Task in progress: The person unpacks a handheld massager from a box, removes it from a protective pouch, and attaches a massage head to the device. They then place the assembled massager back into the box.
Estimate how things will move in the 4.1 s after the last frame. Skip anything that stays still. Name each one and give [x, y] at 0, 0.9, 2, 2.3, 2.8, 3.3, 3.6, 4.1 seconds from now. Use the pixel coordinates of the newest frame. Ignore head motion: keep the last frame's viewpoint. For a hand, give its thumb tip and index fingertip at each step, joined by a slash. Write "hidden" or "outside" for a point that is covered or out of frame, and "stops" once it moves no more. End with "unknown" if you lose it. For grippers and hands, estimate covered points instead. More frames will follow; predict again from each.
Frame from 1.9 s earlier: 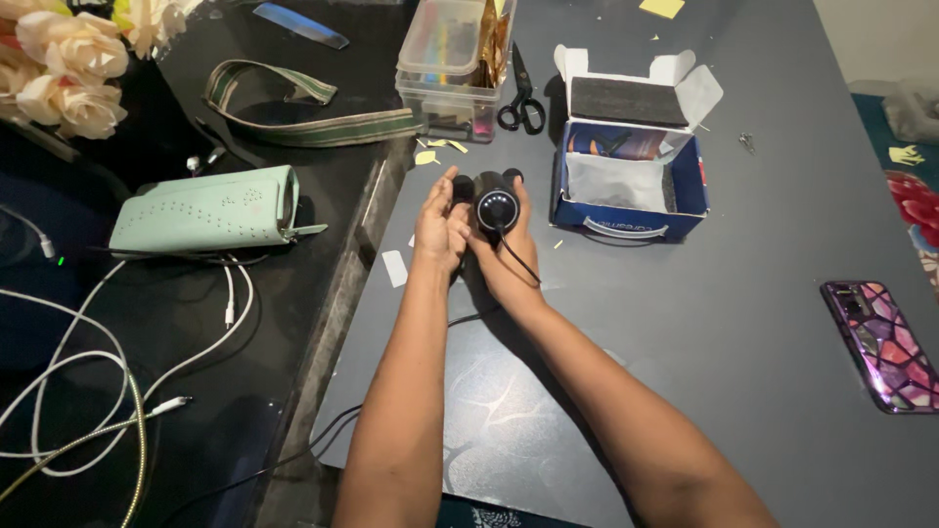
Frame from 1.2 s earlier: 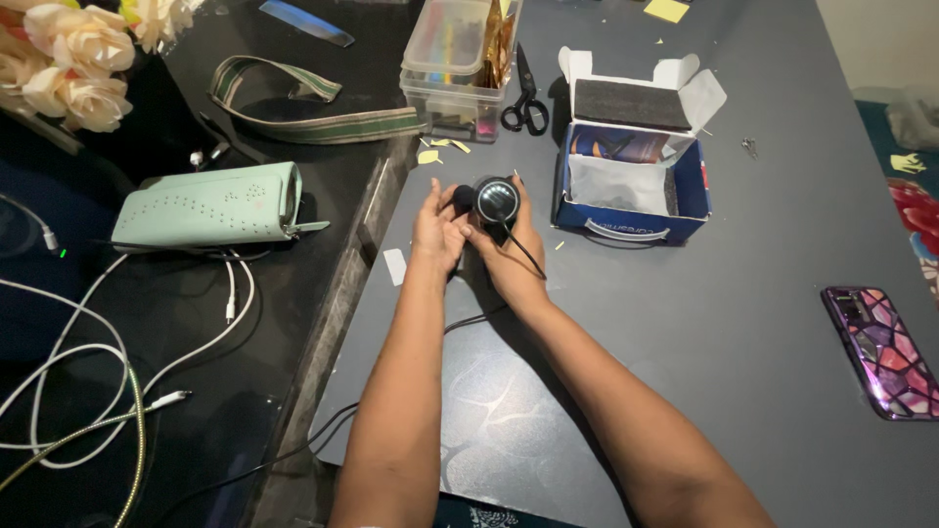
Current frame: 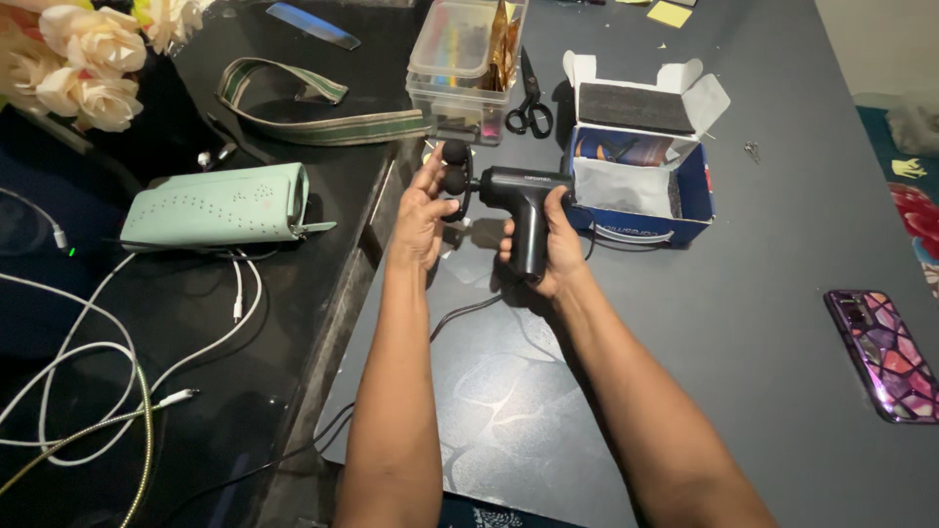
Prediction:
black handheld massage gun: [518, 197] [491, 209] [514, 192] [515, 191] [525, 192] [517, 201] [512, 202] [506, 205]
left hand: [453, 208]/[447, 151] [417, 183]/[446, 172] [443, 197]/[449, 177] [446, 195]/[449, 175] [441, 203]/[435, 173] [429, 184]/[442, 158] [430, 189]/[450, 169] [425, 183]/[438, 183]
right hand: [564, 188]/[510, 213] [497, 226]/[488, 233] [542, 195]/[495, 223] [546, 194]/[500, 220] [526, 203]/[516, 209] [540, 202]/[503, 211] [536, 201]/[497, 216] [526, 203]/[492, 223]

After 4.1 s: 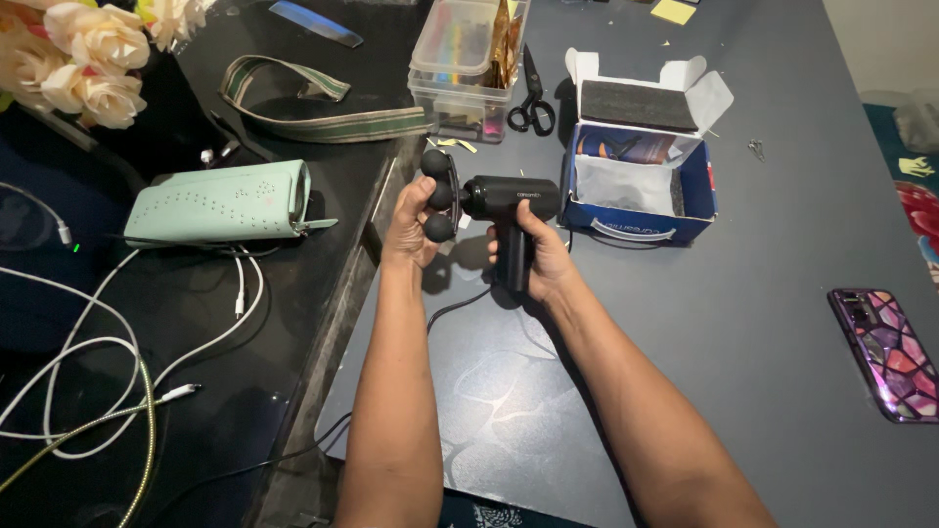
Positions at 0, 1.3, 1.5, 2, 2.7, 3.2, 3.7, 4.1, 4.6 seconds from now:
black handheld massage gun: [508, 202] [507, 201] [506, 200] [512, 200] [487, 211] [507, 196] [462, 236] [482, 211] [512, 198]
left hand: [427, 180]/[440, 179] [459, 209]/[431, 152] [459, 207]/[449, 168] [457, 202]/[446, 150] [423, 194]/[445, 159] [425, 168]/[432, 142] [411, 160]/[444, 178] [419, 169]/[448, 160] [433, 203]/[439, 149]
right hand: [528, 201]/[494, 220] [508, 207]/[504, 211] [505, 211]/[505, 213] [519, 200]/[504, 216] [471, 237]/[499, 204] [498, 209]/[498, 215] [477, 248]/[483, 224] [463, 250]/[496, 212] [528, 190]/[496, 219]

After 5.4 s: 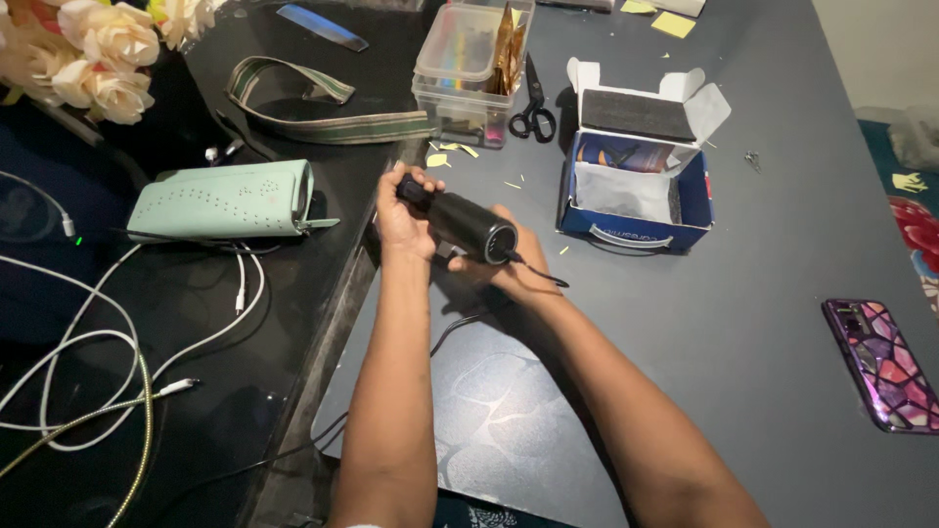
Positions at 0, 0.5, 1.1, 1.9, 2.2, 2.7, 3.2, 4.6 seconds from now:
black handheld massage gun: [468, 226] [490, 211] [509, 202] [480, 219] [458, 236] [499, 213] [499, 204] [508, 196]
left hand: [395, 168]/[412, 181] [394, 178]/[414, 173] [447, 187]/[455, 172] [404, 171]/[441, 176] [415, 184]/[446, 170] [437, 205]/[426, 141] [402, 154]/[439, 143] [488, 209]/[505, 162]
right hand: [452, 267]/[482, 233] [491, 211]/[477, 236] [501, 218]/[498, 227] [459, 253]/[492, 218] [448, 271]/[474, 227] [532, 206]/[481, 228] [521, 203]/[479, 220] [482, 232]/[538, 174]

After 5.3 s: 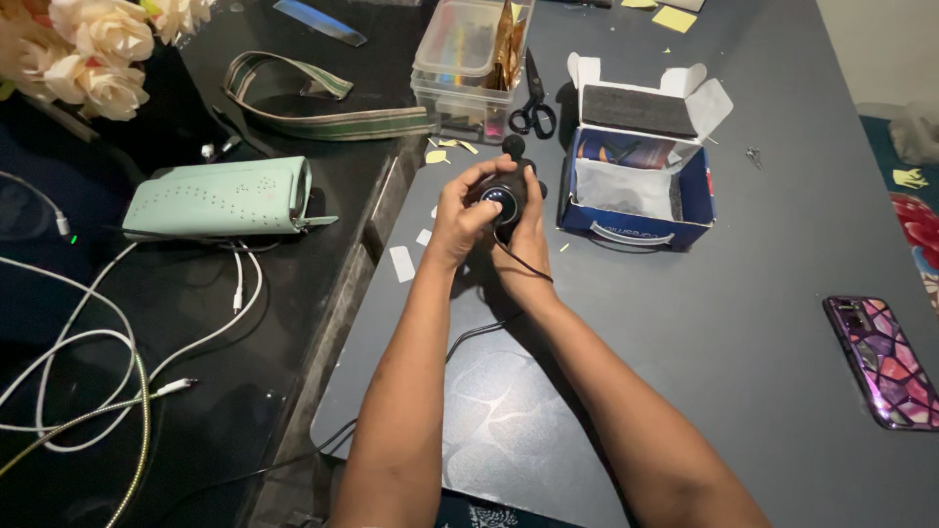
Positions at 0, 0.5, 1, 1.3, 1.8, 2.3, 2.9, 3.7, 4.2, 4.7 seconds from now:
black handheld massage gun: [503, 195] [503, 196] [503, 195] [510, 195] [516, 195] [527, 188] [502, 207] [518, 193] [496, 210] [519, 205]
left hand: [492, 205]/[508, 168] [492, 206]/[510, 168] [493, 207]/[510, 170] [453, 167]/[467, 155] [464, 193]/[459, 159] [419, 167]/[456, 169] [429, 183]/[453, 185] [442, 182]/[446, 165] [422, 162]/[462, 173] [439, 186]/[451, 182]
right hand: [486, 232]/[538, 168] [482, 236]/[534, 170] [480, 230]/[534, 168] [491, 230]/[532, 178] [548, 192]/[503, 214] [550, 200]/[521, 210] [500, 234]/[509, 228] [534, 196]/[515, 212] [476, 237]/[519, 219] [542, 197]/[511, 237]

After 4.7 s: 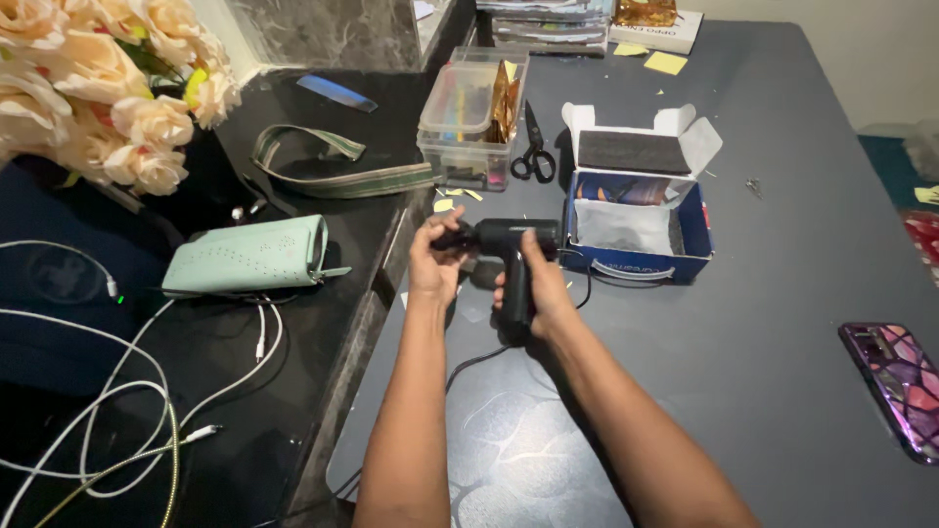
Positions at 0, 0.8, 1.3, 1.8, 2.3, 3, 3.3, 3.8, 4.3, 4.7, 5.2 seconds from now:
black handheld massage gun: [512, 242] [508, 239] [507, 243] [492, 246] [506, 245] [449, 278] [485, 248] [504, 242] [488, 254] [495, 245] [502, 238]
left hand: [435, 231]/[447, 226] [458, 232]/[456, 211] [459, 251]/[450, 202] [416, 221]/[444, 219] [437, 240]/[428, 190] [400, 217]/[416, 215] [402, 246]/[412, 235] [417, 218]/[436, 211] [386, 222]/[415, 227] [411, 217]/[429, 219] [440, 235]/[451, 212]
right hand: [532, 234]/[507, 273] [520, 241]/[507, 251] [537, 229]/[501, 263] [488, 267]/[496, 271] [526, 229]/[494, 263] [449, 305]/[467, 267] [489, 252]/[478, 272] [508, 238]/[503, 262] [494, 246]/[479, 285] [497, 243]/[489, 261] [496, 246]/[491, 261]

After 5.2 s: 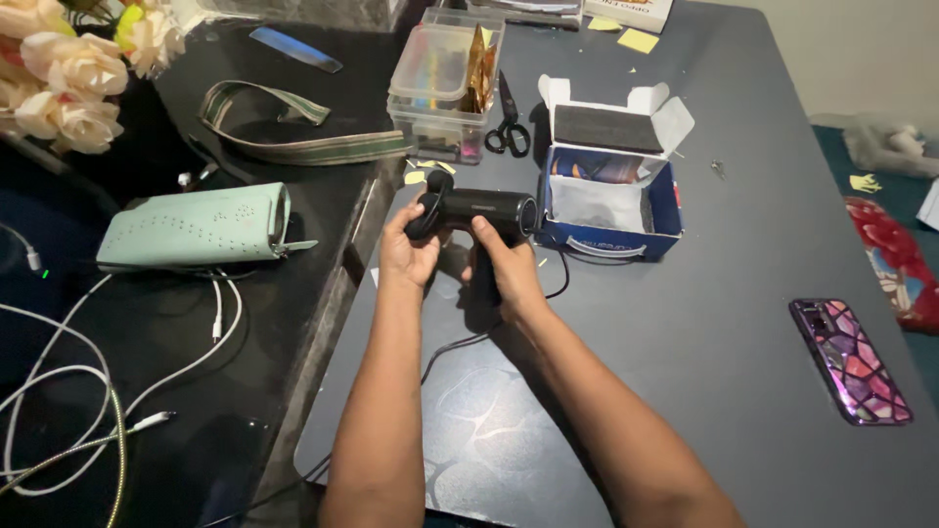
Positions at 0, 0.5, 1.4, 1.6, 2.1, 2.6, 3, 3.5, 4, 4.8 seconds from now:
black handheld massage gun: [483, 214] [487, 208] [477, 209] [455, 202] [484, 203] [510, 208] [515, 209] [508, 214] [508, 213] [478, 215]
left hand: [418, 209]/[430, 186] [431, 223]/[409, 173] [488, 234]/[465, 176] [474, 227]/[435, 177] [508, 233]/[471, 169] [526, 243]/[493, 173] [528, 244]/[495, 174] [516, 255]/[474, 184] [515, 256]/[476, 185] [509, 260]/[446, 195]
right hand: [478, 222]/[472, 238] [504, 208]/[477, 222] [459, 257]/[507, 208] [386, 315]/[404, 265] [498, 215]/[513, 189] [523, 217]/[518, 181] [529, 216]/[521, 184] [522, 225]/[513, 187] [523, 223]/[514, 187] [492, 263]/[490, 203]

